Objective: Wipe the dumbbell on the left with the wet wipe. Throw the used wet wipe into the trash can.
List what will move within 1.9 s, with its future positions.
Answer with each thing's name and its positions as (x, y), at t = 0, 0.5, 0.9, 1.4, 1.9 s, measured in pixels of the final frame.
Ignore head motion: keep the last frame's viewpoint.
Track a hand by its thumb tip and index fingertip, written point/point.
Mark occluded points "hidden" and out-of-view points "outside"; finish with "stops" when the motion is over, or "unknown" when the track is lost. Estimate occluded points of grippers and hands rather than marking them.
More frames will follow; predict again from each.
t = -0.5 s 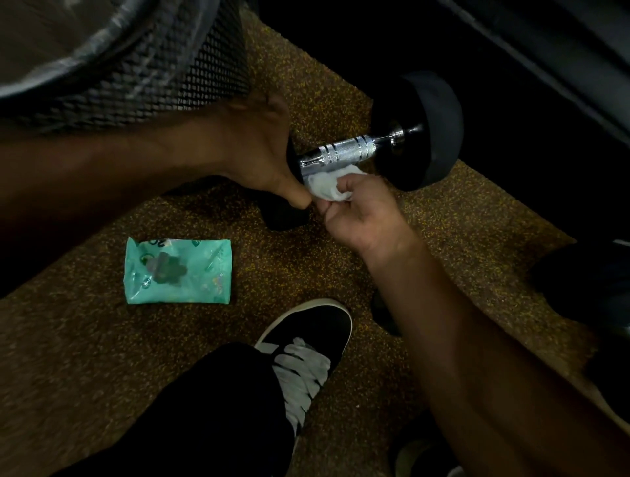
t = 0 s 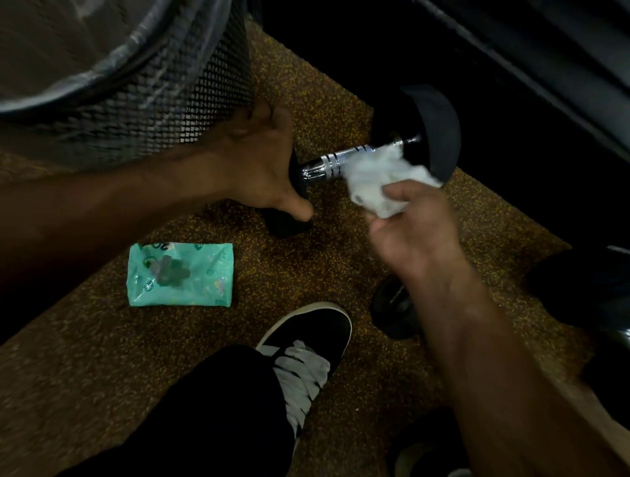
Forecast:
black dumbbell with chrome handle: (350, 160) (359, 193) (380, 223) (372, 223) (379, 216)
white wet wipe: (382, 181) (361, 186) (376, 220) (367, 230) (422, 206)
left hand: (308, 222)/(284, 129) (329, 260)/(301, 143) (341, 307)/(338, 202) (339, 297)/(332, 190) (383, 267)/(371, 126)
right hand: (378, 191)/(378, 165) (370, 209)/(355, 163) (383, 239)/(379, 201) (383, 256)/(372, 210) (430, 194)/(417, 173)

